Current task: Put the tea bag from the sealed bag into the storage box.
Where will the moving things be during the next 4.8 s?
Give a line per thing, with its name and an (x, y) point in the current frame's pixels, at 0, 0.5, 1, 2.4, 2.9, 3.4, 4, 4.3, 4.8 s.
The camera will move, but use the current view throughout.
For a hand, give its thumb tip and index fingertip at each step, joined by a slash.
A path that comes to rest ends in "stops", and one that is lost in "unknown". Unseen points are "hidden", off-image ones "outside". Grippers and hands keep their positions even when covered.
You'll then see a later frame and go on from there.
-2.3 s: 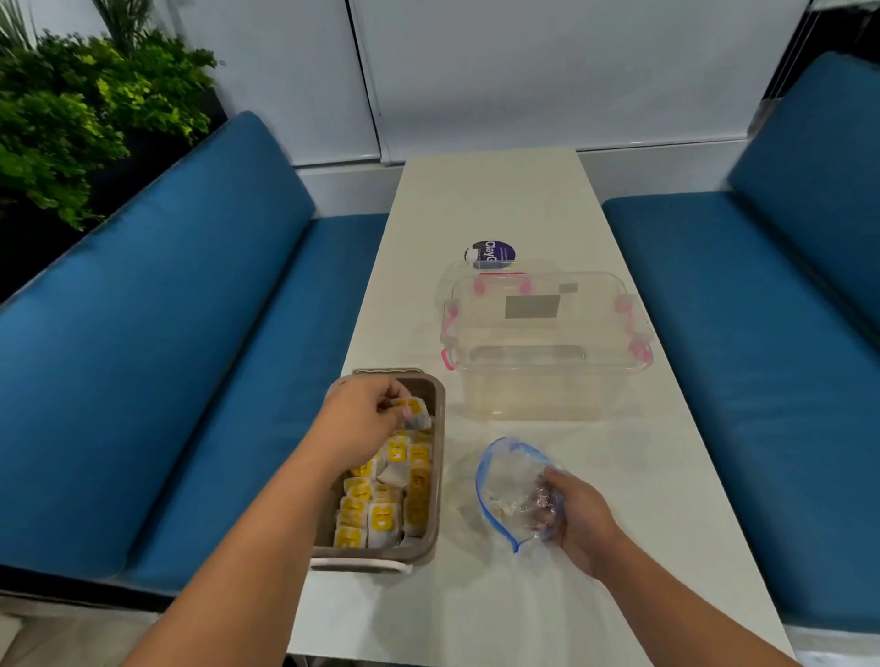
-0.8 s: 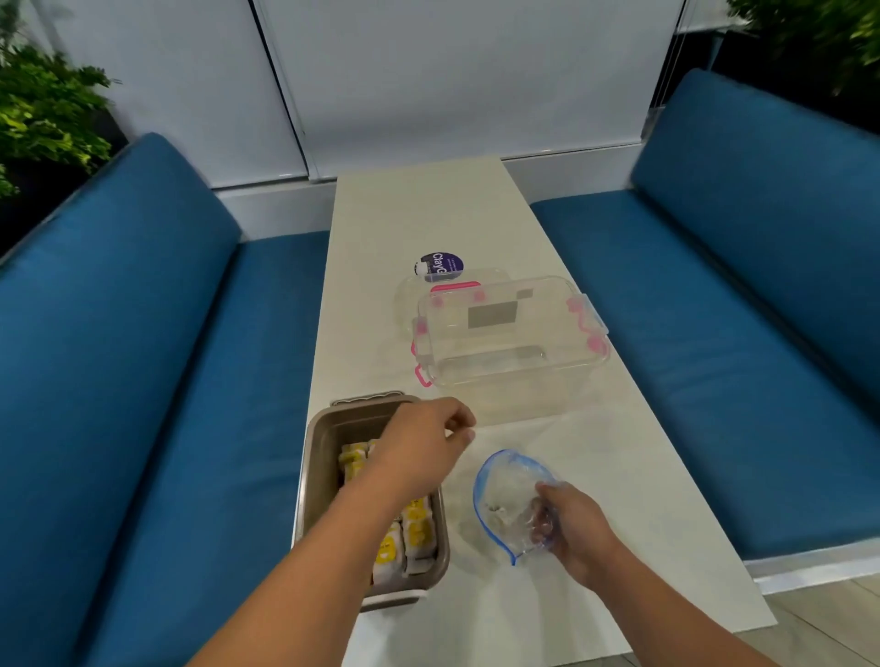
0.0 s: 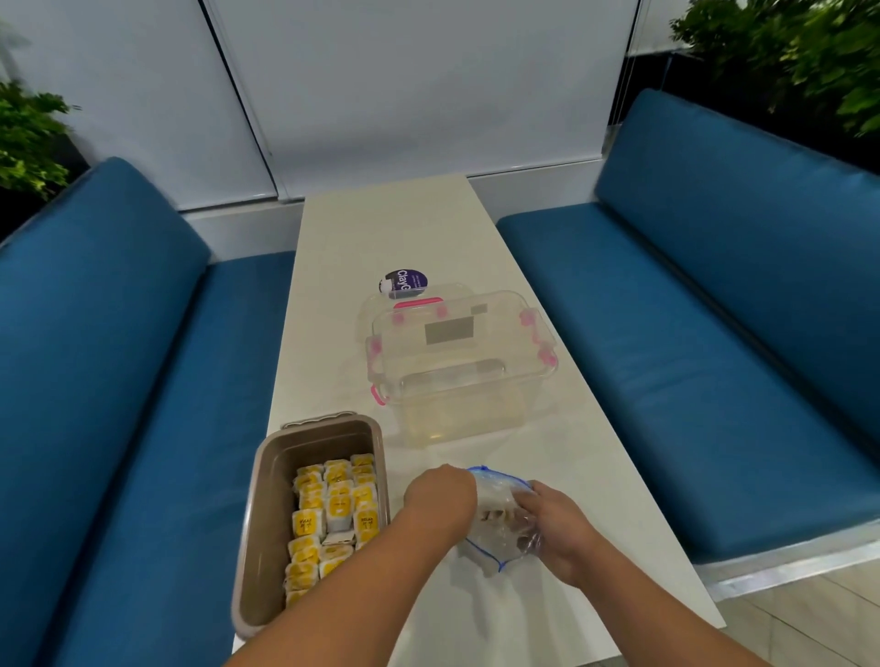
clear zip bag with blue seal: (498, 517) (503, 519) (502, 511) (458, 518) (462, 522) (459, 518) (487, 496) (499, 500) (512, 519)
tea bag with yellow label: hidden hidden (486, 507) (349, 471) (339, 473) stops
left hand: (449, 504)/(452, 492) (462, 519)/(463, 499) (467, 517)/(474, 488) (336, 465)/(338, 465) (319, 525)/(324, 504) (338, 479)/(338, 473) (474, 484)/(482, 482) (475, 519)/(487, 505) (503, 524)/(498, 527)
right hand: (509, 502)/(503, 506) (527, 523)/(527, 513) (515, 502)/(509, 499) (475, 493)/(470, 506) (478, 497)/(473, 507) (462, 509)/(464, 512) (487, 489)/(485, 493) (509, 494)/(508, 494) (517, 509)/(515, 516)

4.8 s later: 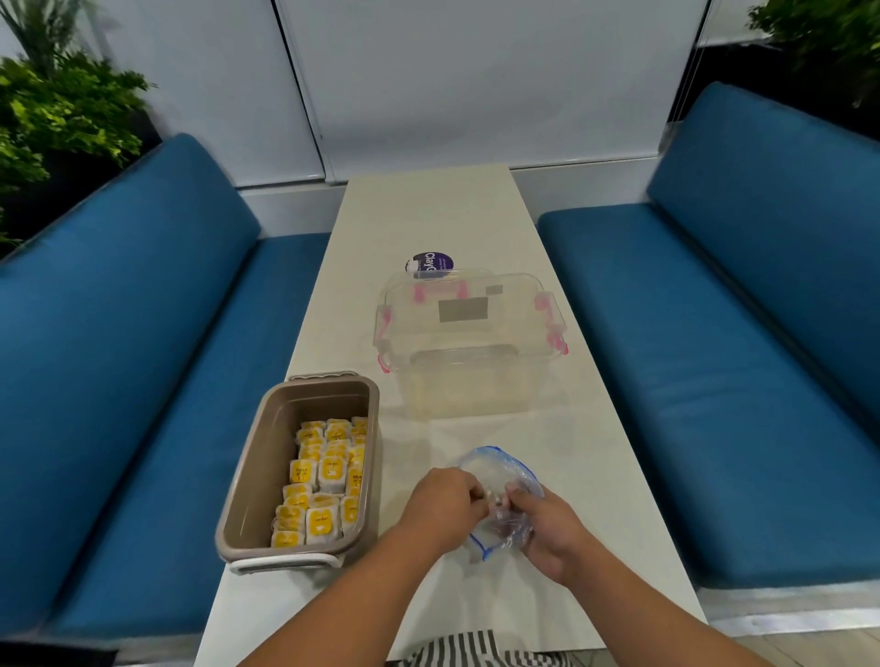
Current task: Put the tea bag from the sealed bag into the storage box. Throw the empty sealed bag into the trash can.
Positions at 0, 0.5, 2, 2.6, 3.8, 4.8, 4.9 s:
clear zip bag with blue seal: (498, 498) (503, 506) (445, 481) (448, 495) (444, 488) (420, 633) outside
tea bag with yellow label: (492, 506) (484, 505) (339, 427) hidden hidden hidden hidden
left hand: (487, 501)/(482, 503) (470, 492)/(484, 498) (340, 419)/(342, 419) (342, 506)/(350, 499) (351, 477)/(343, 469) (407, 660)/(379, 618) outside/(345, 653)
right hand: (505, 490)/(502, 497) (504, 493)/(502, 501) (468, 446)/(457, 459) (470, 461)/(461, 474) (469, 455)/(459, 466) (411, 568)/(402, 567) (358, 636)/(369, 617)

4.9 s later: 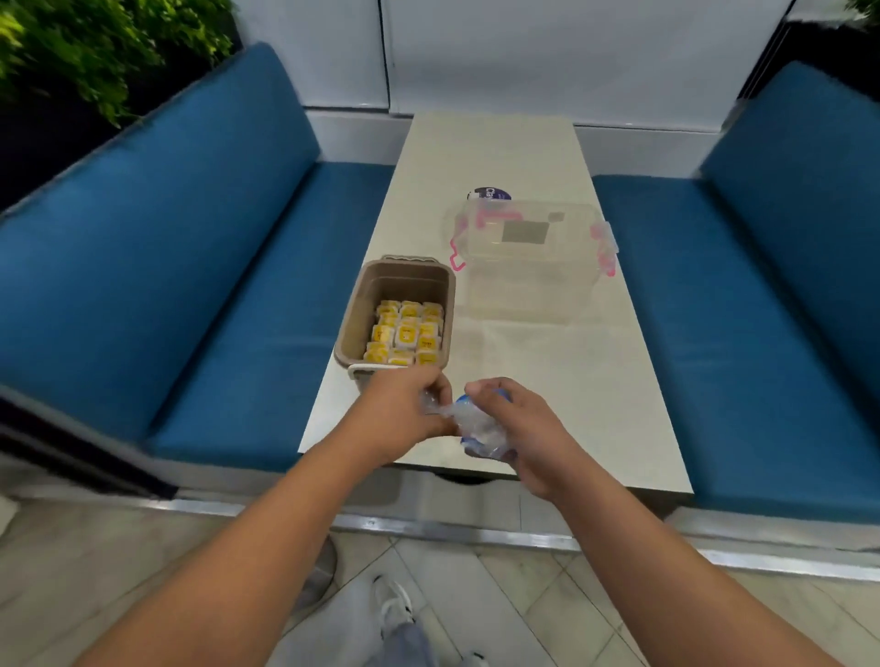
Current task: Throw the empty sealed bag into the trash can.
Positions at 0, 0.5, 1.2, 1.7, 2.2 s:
clear zip bag with blue seal: (477, 425) (294, 495) (200, 553) (252, 552) (280, 548)
left hand: (466, 428)/(448, 408) (285, 520)/(273, 461) (184, 565)/(174, 560) (241, 557)/(236, 550) (276, 557)/(270, 545)
right hand: (462, 394)/(463, 394) (321, 502)/(323, 493) (241, 538)/(250, 530) (288, 555)/(295, 543) (308, 557)/(301, 541)

